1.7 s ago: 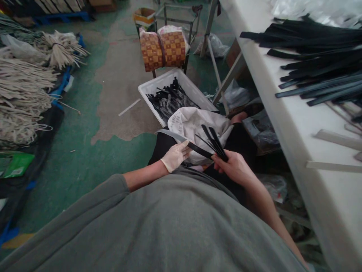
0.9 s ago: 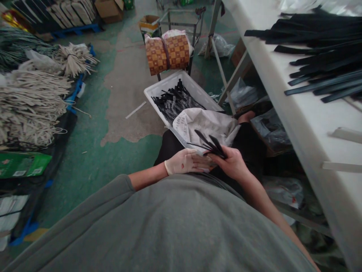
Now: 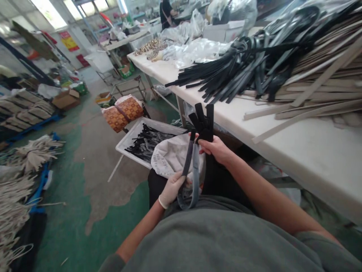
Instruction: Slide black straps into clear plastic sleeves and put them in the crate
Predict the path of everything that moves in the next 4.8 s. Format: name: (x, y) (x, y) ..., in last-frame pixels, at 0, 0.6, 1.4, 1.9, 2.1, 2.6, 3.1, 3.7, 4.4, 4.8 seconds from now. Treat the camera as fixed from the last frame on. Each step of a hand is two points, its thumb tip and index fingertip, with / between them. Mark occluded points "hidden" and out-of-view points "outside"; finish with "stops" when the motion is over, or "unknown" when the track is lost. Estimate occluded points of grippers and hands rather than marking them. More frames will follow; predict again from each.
bunch of black straps: (205, 125) (207, 130) (195, 118) (215, 150) (213, 148) (212, 148) (216, 143) (186, 153) (188, 137) (188, 144)
black strap: (186, 202) (191, 172) hidden hidden hidden hidden hidden hidden hidden hidden
clear plastic sleeve: (188, 205) (190, 181) hidden hidden hidden hidden hidden hidden hidden hidden
clear plastic sleeve: hidden hidden hidden hidden hidden hidden hidden hidden (189, 177) (180, 171)
left hand: (187, 176)/(190, 175) (198, 173)/(197, 177) unknown
right hand: (197, 140)/(191, 135) (198, 145)/(195, 145) (194, 126)/(195, 123) (210, 157)/(209, 155) (209, 156)/(208, 154) (209, 156)/(207, 155) (207, 152)/(207, 155) (180, 166)/(189, 170) (185, 152)/(186, 152) (184, 153)/(185, 158)

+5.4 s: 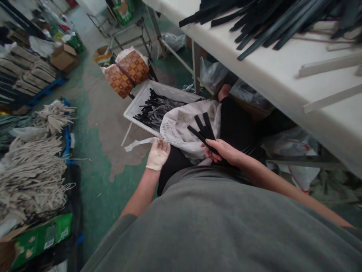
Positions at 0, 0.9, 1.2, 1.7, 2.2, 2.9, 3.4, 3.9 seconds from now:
bunch of black straps: (206, 134) (192, 146) (193, 143) (189, 143) (188, 142) (186, 140) (200, 139) (217, 135)
black strap: hidden (184, 150) (185, 148) (185, 152) (182, 151) (184, 150) (189, 150) (196, 148)
clear plastic sleeve: (148, 141) (163, 147) (163, 147) (163, 148) (159, 148) (156, 150) (156, 149) (160, 148)
left hand: (154, 138)/(159, 139) (172, 143)/(176, 145) (170, 144)/(175, 145) (175, 145)/(178, 147) (172, 146)/(176, 147) (178, 146)/(185, 146) (172, 145)/(178, 143) (175, 144)/(181, 142)
right hand: (203, 141)/(201, 148) (193, 154)/(197, 164) (193, 152)/(197, 162) (191, 154)/(195, 162) (189, 153)/(194, 155) (187, 151)/(195, 155) (196, 152)/(204, 157) (206, 155)/(203, 149)

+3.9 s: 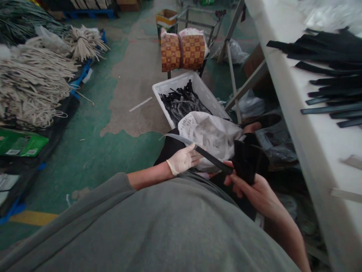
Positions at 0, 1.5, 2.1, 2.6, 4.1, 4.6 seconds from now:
bunch of black straps: (247, 163) (272, 185) (308, 149) (298, 143) (298, 150) (304, 113)
black strap: (214, 160) (197, 171) (201, 180) (205, 179) (213, 164) (207, 107)
clear plastic sleeve: (179, 138) (195, 169) (202, 183) (206, 181) (207, 169) (207, 107)
left hand: (195, 144)/(201, 146) (178, 123)/(181, 121) (215, 160)/(216, 159) (215, 168)/(217, 167) (208, 153)/(206, 159) (193, 77)/(194, 83)
right hand: (226, 173)/(220, 166) (245, 180)/(238, 181) (279, 158)/(265, 155) (275, 152)/(260, 139) (276, 155)/(267, 150) (289, 122)/(288, 121)

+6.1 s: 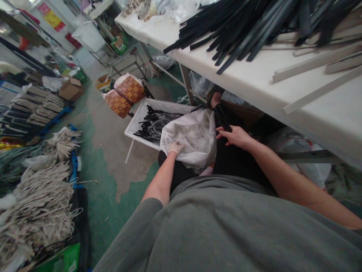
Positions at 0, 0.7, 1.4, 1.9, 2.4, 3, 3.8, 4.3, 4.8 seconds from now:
bunch of black straps: (223, 121) (219, 130) (206, 105) (197, 111) (196, 120) (197, 144) (180, 152) (179, 149) (185, 142)
black strap: hidden hidden hidden hidden hidden (194, 160) (187, 162) (180, 160) (181, 157)
clear plastic sleeve: hidden hidden hidden (201, 158) (172, 161) (145, 163) (163, 166) (155, 166) (151, 167)
right hand: (219, 132)/(216, 130) (205, 134)/(204, 143) (194, 125)/(198, 127) (191, 127)/(194, 128) (191, 133)/(193, 138) (194, 157)/(202, 161) (182, 157)/(187, 159) (182, 157)/(180, 151) (181, 156)/(178, 149)

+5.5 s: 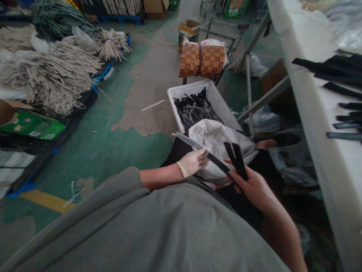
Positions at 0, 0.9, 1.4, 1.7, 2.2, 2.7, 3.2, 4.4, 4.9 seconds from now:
bunch of black straps: (237, 161) (233, 161) (270, 194) (276, 168) (280, 168) (305, 181) (303, 143) (305, 133) (266, 176)
black strap: (218, 163) (211, 156) (209, 163) (206, 170) (240, 175) (232, 176) (223, 137) (219, 114) hidden
clear plastic sleeve: (189, 141) (201, 148) (209, 163) (208, 175) (234, 176) (224, 179) (223, 137) (219, 114) hidden
left hand: (206, 149)/(208, 153) (222, 164)/(226, 168) (177, 116)/(180, 114) (216, 149)/(218, 149) (235, 182)/(244, 167) (211, 173)/(206, 174) (230, 101)/(225, 104) (211, 91)/(206, 98) (213, 142)/(213, 140)
right hand: (225, 169)/(221, 159) (226, 167)/(221, 162) (252, 197)/(246, 195) (259, 176)/(255, 162) (260, 175)/(253, 174) (280, 184)/(272, 182) (280, 146)/(275, 144) (291, 136)/(288, 136) (260, 176)/(255, 173)

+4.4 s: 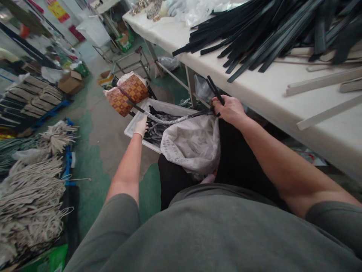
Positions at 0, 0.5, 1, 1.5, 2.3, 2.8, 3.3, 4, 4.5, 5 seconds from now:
bunch of black straps: (217, 92) (231, 137) (231, 129) (202, 146) (198, 139) (199, 146) (197, 149) (205, 145) (207, 152) (198, 168)
clear plastic sleeve: hidden hidden hidden hidden (197, 168) (201, 170) (200, 168) (191, 165) (90, 180) (165, 168)
left hand: (145, 115)/(148, 121) (185, 142)/(184, 139) (174, 158)/(176, 158) (178, 171)/(180, 167) (199, 170)/(199, 172) (203, 170)/(196, 173) (201, 166)/(201, 169) (173, 155)/(175, 160) (122, 159)/(130, 164) (173, 161)/(176, 164)
right hand: (212, 101)/(213, 101) (228, 141)/(225, 141) (226, 137)/(224, 139) (196, 159)/(194, 162) (194, 154)/(196, 155) (195, 157)/(198, 164) (200, 162)/(201, 164) (202, 156)/(202, 160) (207, 157)/(206, 166) (197, 181)/(206, 188)

